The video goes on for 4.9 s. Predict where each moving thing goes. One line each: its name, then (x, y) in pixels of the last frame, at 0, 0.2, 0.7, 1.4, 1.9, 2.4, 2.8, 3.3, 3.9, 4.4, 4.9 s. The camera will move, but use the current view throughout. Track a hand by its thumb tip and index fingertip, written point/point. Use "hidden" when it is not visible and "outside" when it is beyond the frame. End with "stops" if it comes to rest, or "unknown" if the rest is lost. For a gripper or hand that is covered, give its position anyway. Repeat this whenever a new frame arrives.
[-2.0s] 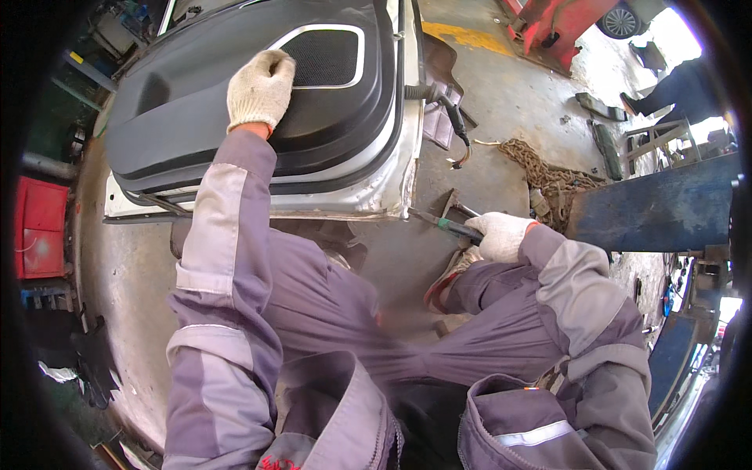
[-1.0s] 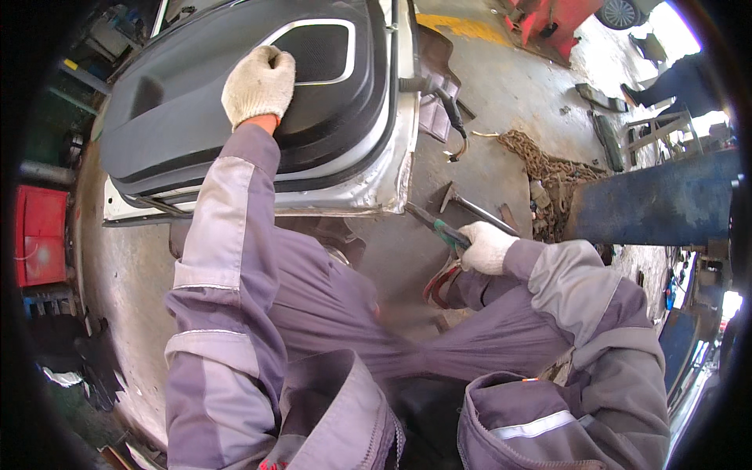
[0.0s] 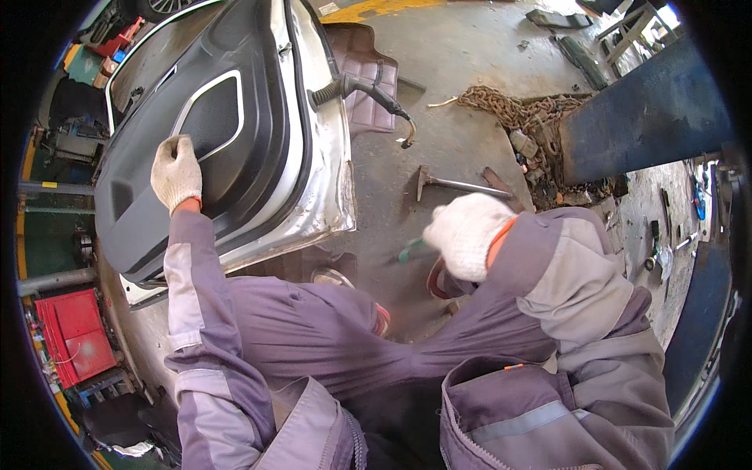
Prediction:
green-handled pliers: (411, 250) (408, 277) stops
left hand: (182, 137)/(179, 139) (181, 139)/(177, 140) (182, 139)/(179, 140) (184, 138)/(182, 139) (185, 138)/(183, 140) (185, 138)/(184, 139) (185, 138)/(183, 140) (185, 138)/(183, 140) (191, 140)/(182, 138) (204, 136)/(188, 127) (210, 139)/(193, 123)
right hand: (457, 253)/(450, 244) (450, 278)/(443, 268) (448, 264)/(445, 258) (450, 267)/(445, 259) stops

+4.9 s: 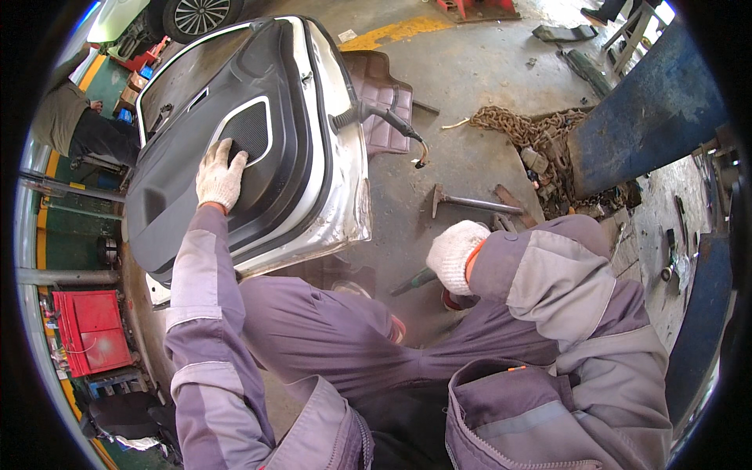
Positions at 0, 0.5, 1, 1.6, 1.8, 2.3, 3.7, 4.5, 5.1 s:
green-handled pliers: (421, 278) (422, 278) (418, 227) (398, 224) (401, 229) (398, 215) (467, 102) (600, 20) (540, 66)
left hand: (242, 155)/(227, 140) (234, 155)/(227, 151) (225, 158)/(223, 158) (224, 156)/(224, 157) (224, 157)/(223, 158) (223, 156)/(222, 157) (234, 156)/(228, 154) (269, 173)/(245, 154) (264, 171)/(246, 160)
right hand: (459, 277)/(454, 269) (462, 277)/(456, 270) (464, 229)/(454, 221) (436, 239)/(431, 232) (439, 238)/(435, 232) (435, 235)/(434, 229) (472, 127)/(466, 125) (499, 35)/(509, 29) (454, 64)/(450, 68)

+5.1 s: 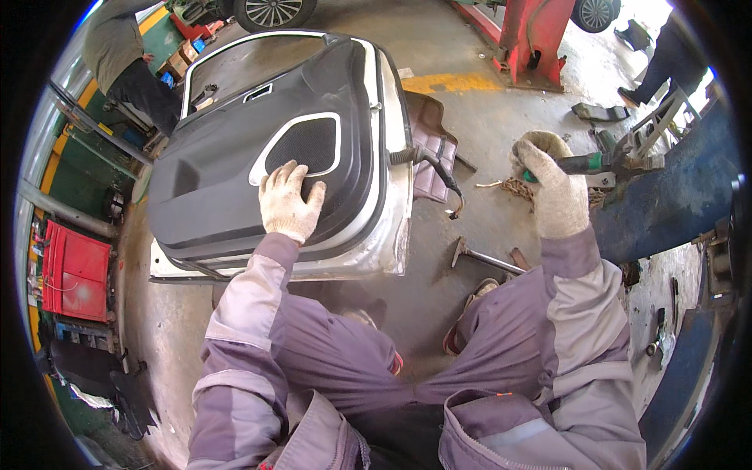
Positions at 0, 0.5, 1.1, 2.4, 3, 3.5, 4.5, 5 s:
green-handled pliers: (590, 164) (602, 158) (599, 171) (550, 175) (524, 191) (539, 194) stops
left hand: (320, 186)/(304, 169) (318, 184)/(303, 170) (317, 185)/(302, 171) (318, 185)/(302, 170) (368, 265)/(350, 235) (380, 279)/(357, 253) (378, 274)/(347, 247) (379, 259)/(350, 240)
right hand: (526, 147)/(521, 148) (536, 149)/(521, 147) (545, 145)/(524, 150) (561, 139)/(544, 148) (534, 149)/(515, 162) (548, 152)/(528, 164) (547, 152)/(524, 165) (541, 151)/(521, 164)

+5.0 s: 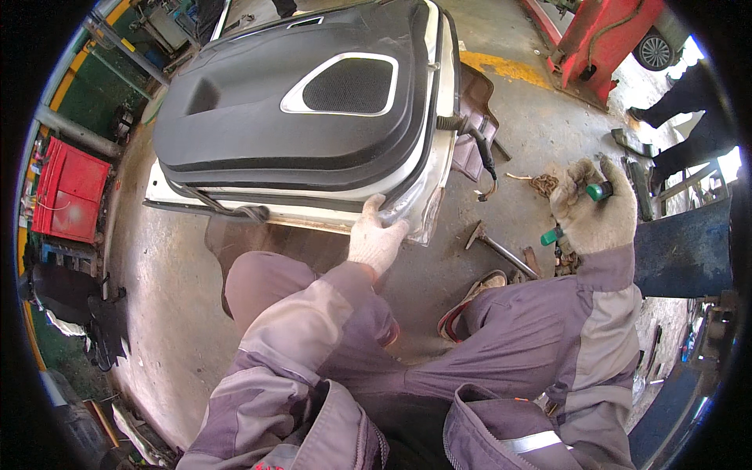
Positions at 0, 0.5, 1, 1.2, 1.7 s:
green-handled pliers: (590, 197) (580, 199) (589, 189) (594, 194) (610, 166)
left hand: (401, 223)/(373, 195) (403, 232)/(378, 197) (410, 226)/(375, 197) (413, 227)/(376, 196) (422, 250)/(405, 211)
right hand: (604, 160)/(586, 166) (588, 158)/(571, 165) (588, 161)/(571, 164) (587, 166)/(575, 168) (559, 182)/(548, 179)

